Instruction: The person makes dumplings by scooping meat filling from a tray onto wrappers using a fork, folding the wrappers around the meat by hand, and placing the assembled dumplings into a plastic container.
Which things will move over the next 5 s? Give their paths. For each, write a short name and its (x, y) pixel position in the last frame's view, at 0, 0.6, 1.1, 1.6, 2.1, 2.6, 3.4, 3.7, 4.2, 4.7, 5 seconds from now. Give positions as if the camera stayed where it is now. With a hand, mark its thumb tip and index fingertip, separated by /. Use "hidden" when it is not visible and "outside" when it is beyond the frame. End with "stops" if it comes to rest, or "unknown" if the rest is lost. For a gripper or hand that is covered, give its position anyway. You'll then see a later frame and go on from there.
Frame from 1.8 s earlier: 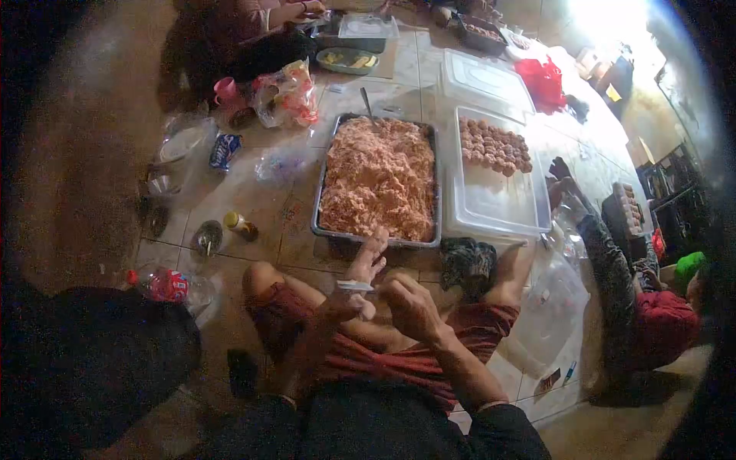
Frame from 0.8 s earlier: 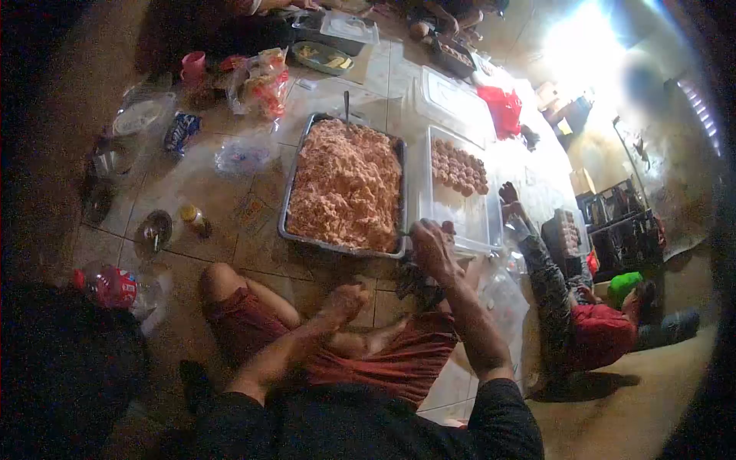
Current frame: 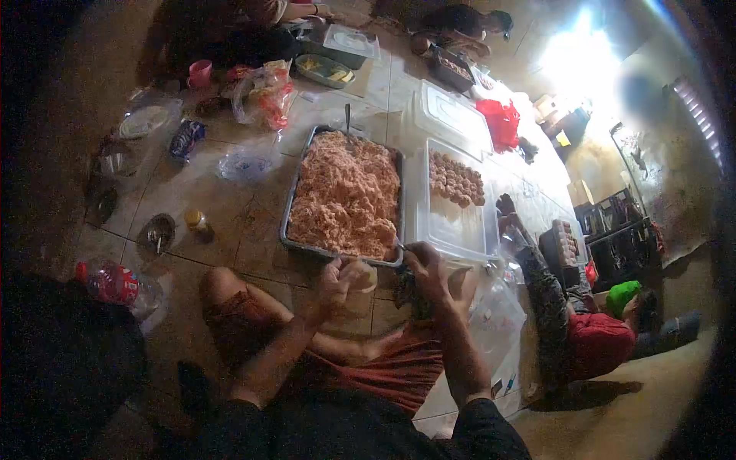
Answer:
metal fork: (400, 246) (360, 282) (368, 290) (363, 283) (350, 296) (367, 291) (390, 284) (390, 279) (366, 304) (370, 302) (356, 309)
dumpling wrapper with meat filling: (360, 276) (350, 265) (341, 283) (331, 277) (328, 281) (326, 286) (345, 285) (364, 302) (344, 275) (340, 273) (337, 279)
left hand: (358, 263)/(357, 261) (311, 236)/(358, 237) (308, 247)/(359, 266) (296, 249)/(340, 252) (293, 251)/(337, 249) (301, 250)/(348, 261) (324, 253)/(353, 262) (351, 265)/(365, 265) (370, 289)/(362, 282) (361, 280)/(354, 272) (349, 287)/(341, 271)
right hand: (406, 252)/(407, 249) (370, 293)/(368, 288) (387, 299)/(378, 294) (380, 309)/(377, 289) (368, 307)/(369, 304) (373, 307)/(373, 300) (385, 289)/(383, 284) (376, 298)/(368, 289) (372, 305)/(362, 305) (374, 306)/(367, 302) (361, 316)/(352, 312)

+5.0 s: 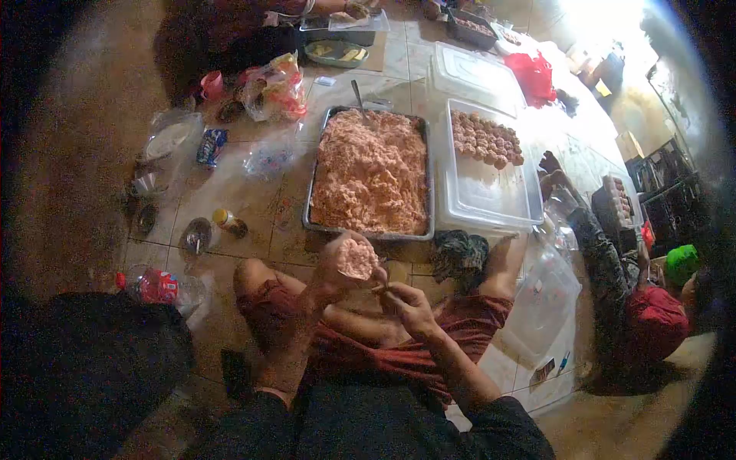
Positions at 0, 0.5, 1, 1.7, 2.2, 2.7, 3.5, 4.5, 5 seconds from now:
metal fork: (381, 289) (394, 280) (393, 265) (394, 246) (407, 247) (425, 279) (365, 281) (379, 281) (388, 280)
dumpling wrapper with meat filling: (357, 259) (352, 260) (320, 238) (329, 246) (324, 249) (327, 240) (335, 243) (354, 269) (355, 270)
left hand: (368, 266)/(361, 250) (367, 259)/(359, 251) (283, 240)/(309, 237) (295, 252)/(324, 246) (292, 255)/(322, 248) (292, 239)/(320, 242) (300, 236)/(330, 244) (376, 293)/(368, 272) (372, 276)/(363, 265)
right hand: (386, 295)/(376, 291) (397, 300)/(390, 292) (402, 283)/(395, 275) (403, 268)/(401, 258) (414, 260)/(412, 252) (431, 288)/(433, 285) (389, 290)/(385, 284) (377, 290)/(373, 280) (414, 296)/(410, 286)

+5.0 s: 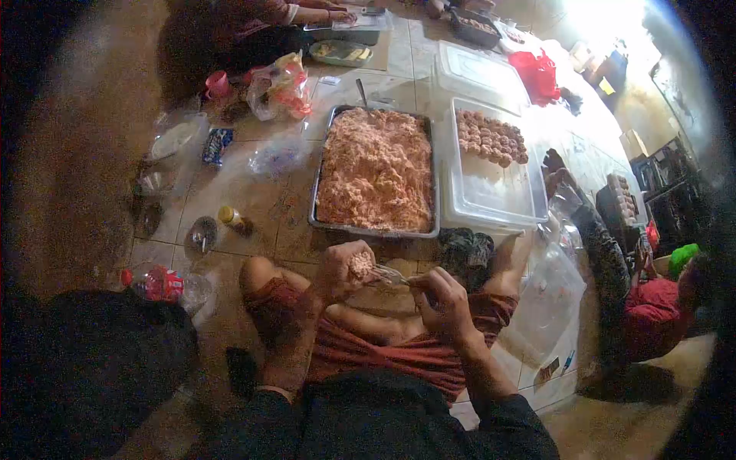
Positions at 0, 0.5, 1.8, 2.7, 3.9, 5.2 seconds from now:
metal fork: (393, 277) (402, 238) (380, 267) (393, 246) (393, 224) (366, 265)
dumpling wrapper with meat filling: (361, 267) (355, 260) (360, 259) (334, 258) (343, 274) (354, 260)
left hand: (378, 273)/(369, 262) (375, 269)/(358, 262) (377, 263)/(367, 260) (359, 269)/(350, 250) (365, 284)/(355, 274) (369, 273)/(360, 257)
right hand: (419, 293)/(415, 282) (417, 256)/(419, 248) (400, 279)/(402, 276) (414, 263)/(414, 254) (407, 230)/(410, 226) (393, 277)/(394, 271)

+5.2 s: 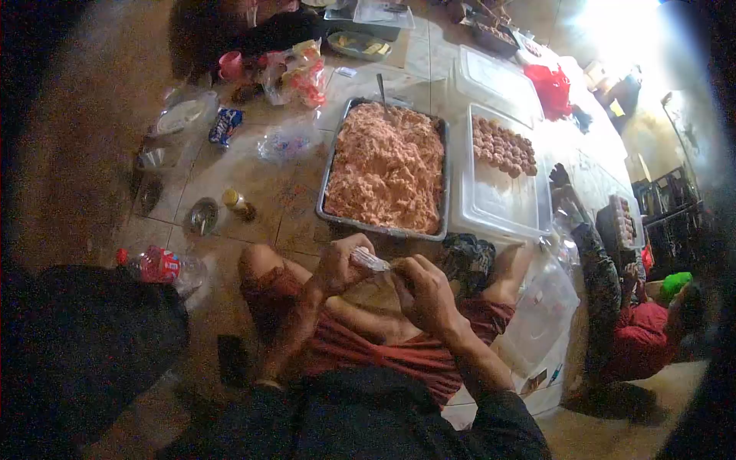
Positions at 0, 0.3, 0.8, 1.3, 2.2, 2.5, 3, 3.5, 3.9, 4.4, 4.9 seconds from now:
metal fork: (376, 263) (406, 217) (416, 228) (425, 238) (425, 238) (420, 231) (413, 218) (379, 207) (395, 206) (428, 216) (406, 235)
dumpling wrapper with meat filling: (361, 256) (364, 250) (405, 234) (531, 177) (524, 175) stops
dumpling wrapper with meat filling: hidden hidden hidden hidden hidden hidden hidden (401, 274) (399, 272) (391, 263) (392, 219)
left hand: (377, 271)/(368, 254) (365, 249)/(371, 244) (394, 247)/(404, 221) (353, 263)/(348, 263) (354, 251)/(340, 257) (406, 290)/(404, 279) (393, 282)/(387, 278) (408, 284)/(406, 273) (410, 272)/(405, 264) (387, 249)/(395, 247) (327, 202)/(389, 195)
right hand: (403, 277)/(405, 272) (417, 230)/(417, 218) (405, 245)/(412, 219) (531, 176)/(543, 163) (522, 188)/(528, 186) (432, 218)/(431, 209) (415, 227)/(418, 203) (387, 209)/(376, 198) (407, 214)/(392, 203) (429, 219)/(431, 217) (414, 258)/(413, 235)

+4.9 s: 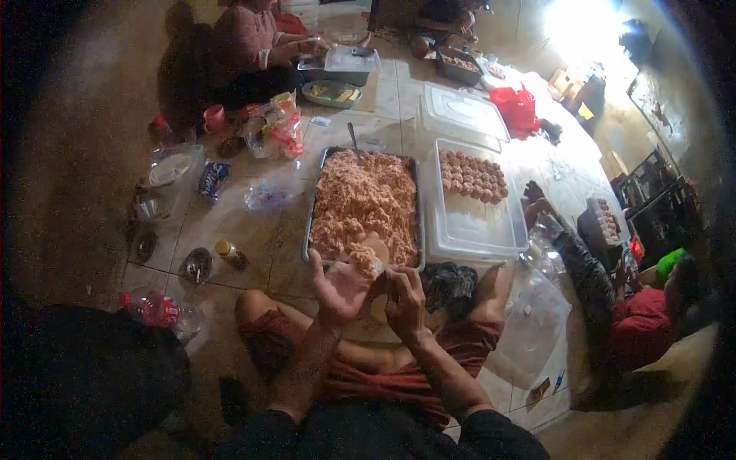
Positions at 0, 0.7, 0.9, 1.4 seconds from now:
metal fork: (385, 270) (379, 293) (374, 291) (369, 294)
dumpling wrapper with meat filling: (368, 256) (361, 295) (357, 301) (345, 296)
left hand: (310, 246)/(363, 236) (324, 262)/(373, 277) (324, 269)/(372, 287) (308, 270)/(354, 274)
right hand: (393, 289)/(390, 269) (403, 298)/(392, 287) (399, 302)/(389, 295) (396, 305)/(390, 295)

